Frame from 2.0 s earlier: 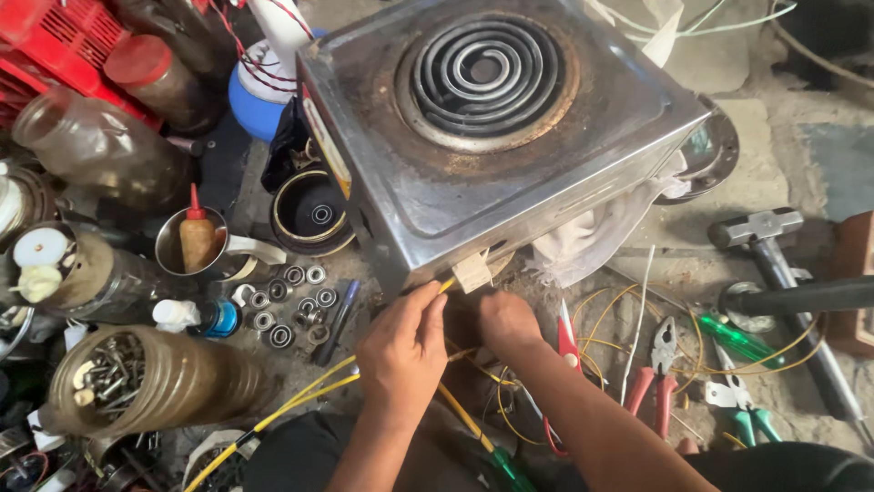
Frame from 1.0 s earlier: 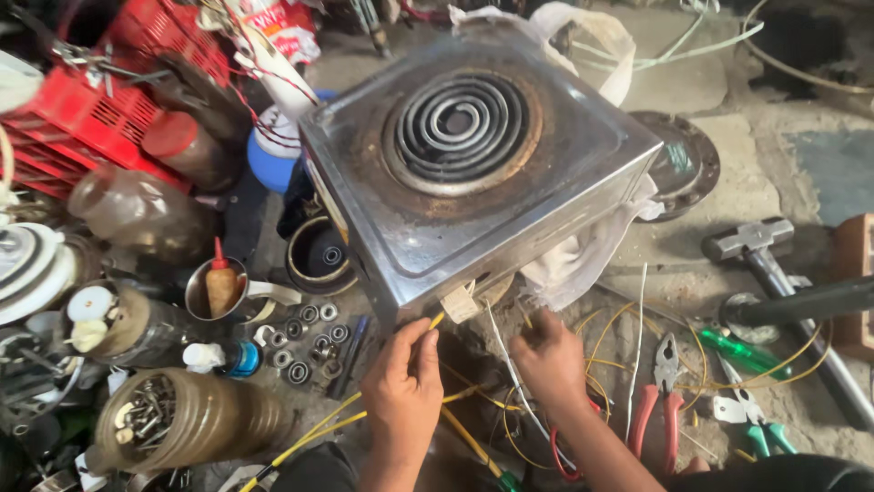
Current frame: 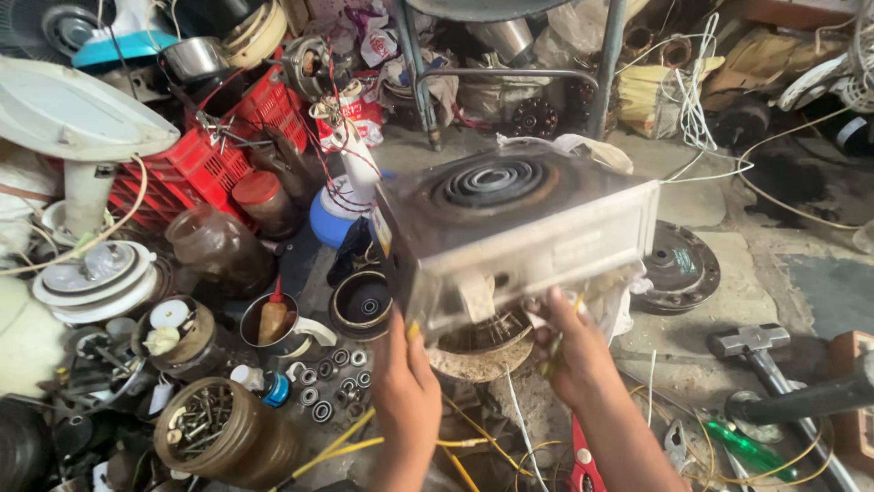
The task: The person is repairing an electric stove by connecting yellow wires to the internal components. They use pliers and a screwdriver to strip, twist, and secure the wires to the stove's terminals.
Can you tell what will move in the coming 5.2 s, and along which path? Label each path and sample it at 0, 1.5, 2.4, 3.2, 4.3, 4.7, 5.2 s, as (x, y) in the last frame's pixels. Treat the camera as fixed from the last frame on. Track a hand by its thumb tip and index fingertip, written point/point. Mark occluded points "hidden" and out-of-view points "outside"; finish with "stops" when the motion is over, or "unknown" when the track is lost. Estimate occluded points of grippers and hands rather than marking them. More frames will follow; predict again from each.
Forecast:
steel electric coil stove: (512, 232) (514, 184) (509, 189) (517, 188) (506, 194) (515, 212) (466, 228)
thick yellow two-wire cable: (339, 444) (282, 365) (309, 387) (316, 365) (318, 361) (330, 387) (333, 423)
small yellow screwdriver: (557, 348) (537, 270) (538, 277) (553, 272) (540, 277) (547, 329) (504, 352)
left hand: (416, 340)/(395, 310) (405, 234)/(399, 228) (402, 242)/(396, 239) (431, 239)/(424, 235) (402, 243)/(398, 240) (461, 284)/(455, 278) (482, 321)/(473, 303)
right hand: (556, 293)/(544, 308) (544, 209)/(536, 235) (537, 219)/(528, 241) (554, 217)/(548, 239) (528, 225)/(515, 248) (537, 274)/(520, 295) (531, 282)/(496, 314)

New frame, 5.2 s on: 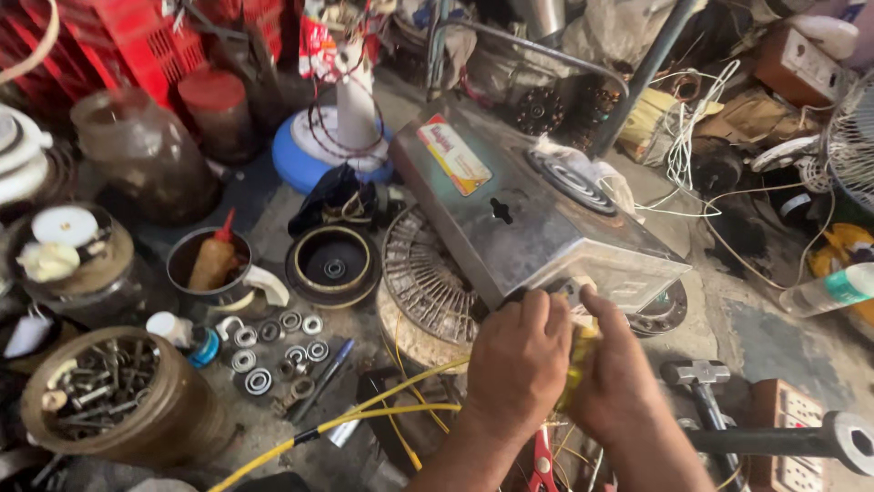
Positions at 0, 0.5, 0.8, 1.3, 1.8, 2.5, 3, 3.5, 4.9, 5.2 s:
steel electric coil stove: (533, 219) (484, 210) (478, 205) (503, 204) (573, 219) stops
thick yellow two-wire cable: (355, 411) (330, 405) (307, 398) (311, 384) (325, 456) (360, 459) (359, 443) (381, 448) (346, 465) outside
small yellow screwdriver: (578, 366) (576, 345) (582, 345) (575, 362) (598, 383) (610, 396) (608, 444) stops
red-handled pliers: hidden hidden hidden hidden (640, 482) (640, 482) (640, 482) (640, 482) (696, 437) outside
left hand: (559, 327)/(553, 306) (528, 319)/(516, 301) (502, 324)/(498, 301) (485, 318)/(472, 312) (467, 347)/(469, 345) (480, 381)/(484, 367) (471, 386)/(470, 369) (502, 403)/(497, 381) (548, 444)/(568, 423) (542, 483)/(575, 458)
right hand: (595, 294)/(545, 319) (591, 280)/(547, 311) (601, 280)/(562, 317) (590, 295)/(547, 330) (570, 352)/(558, 353) (603, 411)/(610, 395) (557, 458)/(566, 429) outside/(805, 480) (720, 400)/(705, 418) (751, 415)/(708, 408)

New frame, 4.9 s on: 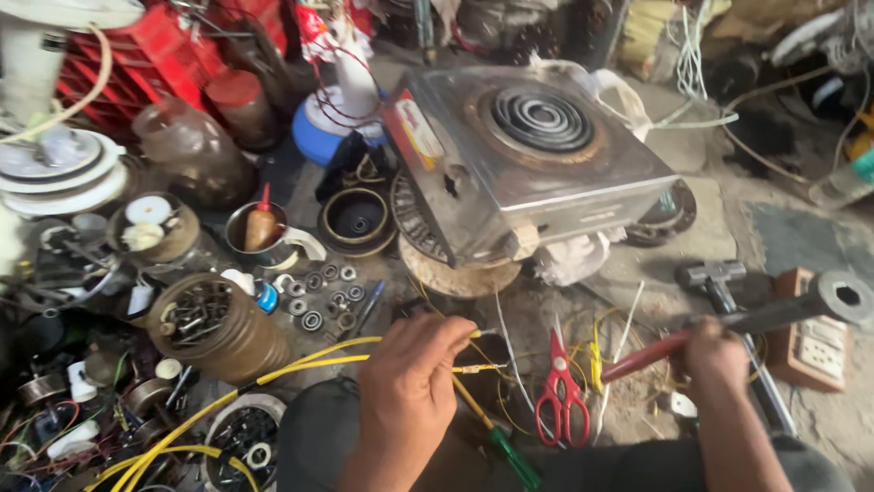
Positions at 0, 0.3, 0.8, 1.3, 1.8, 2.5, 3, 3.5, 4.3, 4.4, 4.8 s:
thick yellow two-wire cable: (300, 362) (245, 389) (181, 461) (203, 433) (213, 448) (213, 443) (225, 443) (241, 455) (223, 456) (225, 455) (183, 471)
red-handled pliers: (669, 347) (662, 384) (583, 395) (584, 445) (595, 381) (586, 432) (581, 386) (557, 395) (532, 379) (532, 378) (616, 337)
left hand: (458, 343)/(466, 326) (427, 361)/(440, 340) (403, 401)/(414, 382) (409, 392)/(422, 380) (416, 381)/(423, 373) (416, 387)/(420, 375) (416, 380)/(423, 368) (421, 378)/(431, 354) (420, 388)/(425, 373) (420, 386)/(425, 372) (373, 397)/(381, 382)
right hand: (703, 314)/(694, 333) (689, 317)/(660, 317) (613, 426)/(615, 367) outside/(611, 462) (621, 407)/(641, 350) outside/(614, 459) (625, 406)/(626, 358) (570, 417)/(556, 391) (543, 390)/(533, 361) (542, 391)/(536, 361) (605, 398)/(607, 342)

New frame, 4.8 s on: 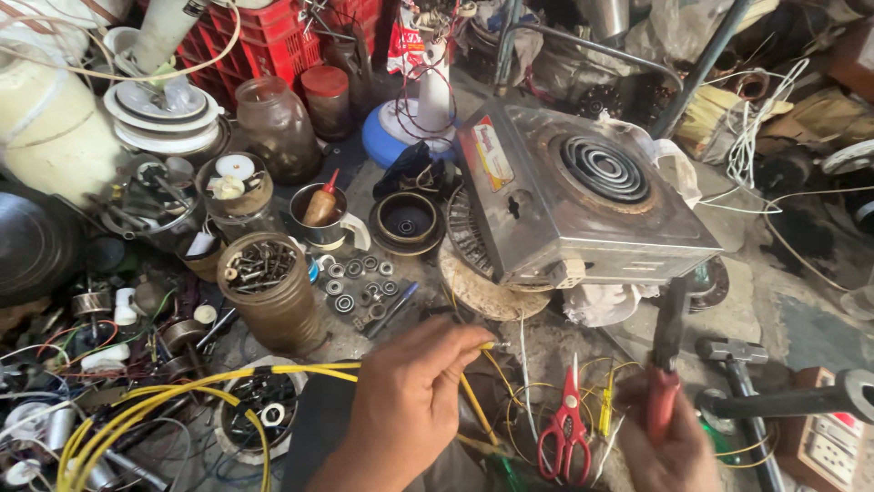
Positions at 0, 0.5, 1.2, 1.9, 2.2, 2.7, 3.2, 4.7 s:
thick yellow two-wire cable: (307, 368) (328, 384) (399, 326) (395, 317) (400, 344) (396, 315) (408, 324) (402, 320)
red-handled pliers: (665, 362) (628, 374) (553, 429) (536, 411) stops
left hand: (471, 349)/(483, 337) (489, 363)/(503, 350) (534, 303)/(535, 287) (517, 323)/(536, 306) (518, 331)/(527, 308) (512, 294)/(523, 262) (525, 295)/(533, 265) (533, 289)/(532, 261)
right hand: (634, 422)/(646, 371) (650, 401)/(658, 363) (557, 451)/(545, 420) (564, 321)/(555, 324) (567, 312)/(563, 316) (595, 297)/(602, 283) (584, 301)/(592, 282) (604, 261)/(580, 276)

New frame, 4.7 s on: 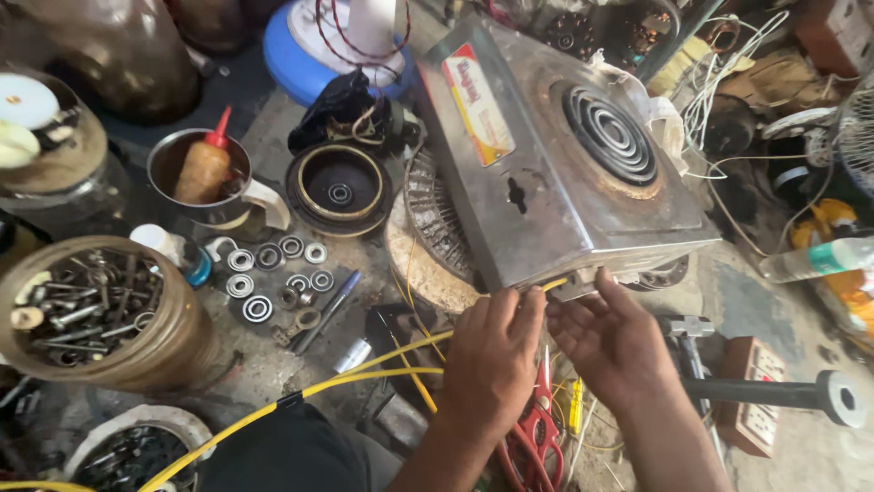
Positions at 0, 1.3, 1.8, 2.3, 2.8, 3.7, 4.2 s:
steel electric coil stove: (567, 164) (564, 150) (557, 150) (562, 155) (585, 183) stops
thick yellow two-wire cable: (341, 377) (380, 377) (380, 380) (351, 371) (408, 379) (517, 385) (511, 379)
small yellow screwdriver: (576, 402) (576, 402) (576, 402) (576, 402) (576, 402) (576, 402) (626, 405)
left hand: (534, 326)/(537, 289) (546, 314)/(535, 279) (556, 307)/(543, 276) (554, 308)/(558, 283) (554, 318)/(583, 291) (585, 300)/(602, 286) (586, 300)/(604, 288)
right hand: (609, 273)/(570, 284) (631, 262)/(588, 274) (621, 266)/(579, 279) (608, 271)/(578, 276) (636, 323)/(605, 323) (624, 380)/(620, 373) (622, 357)/(640, 371)

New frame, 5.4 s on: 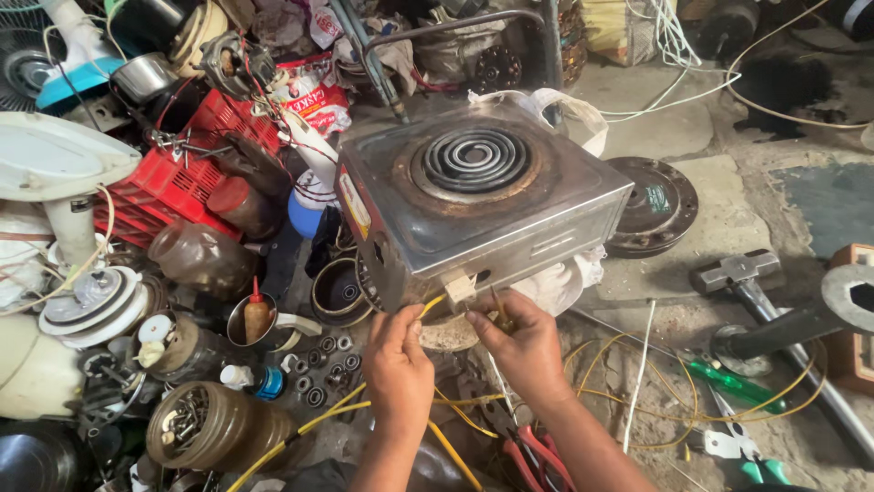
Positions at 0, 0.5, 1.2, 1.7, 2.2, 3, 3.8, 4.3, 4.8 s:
small yellow screwdriver: (501, 314) (497, 311) (503, 317) (495, 355) (491, 354) (489, 349) (488, 333) stops
right hand: (473, 319)/(477, 312) (467, 315)/(472, 309) (506, 338)/(498, 312) (481, 357)/(488, 330) (480, 361)/(486, 330) (495, 339)/(482, 329) (489, 333)/(489, 332) stops

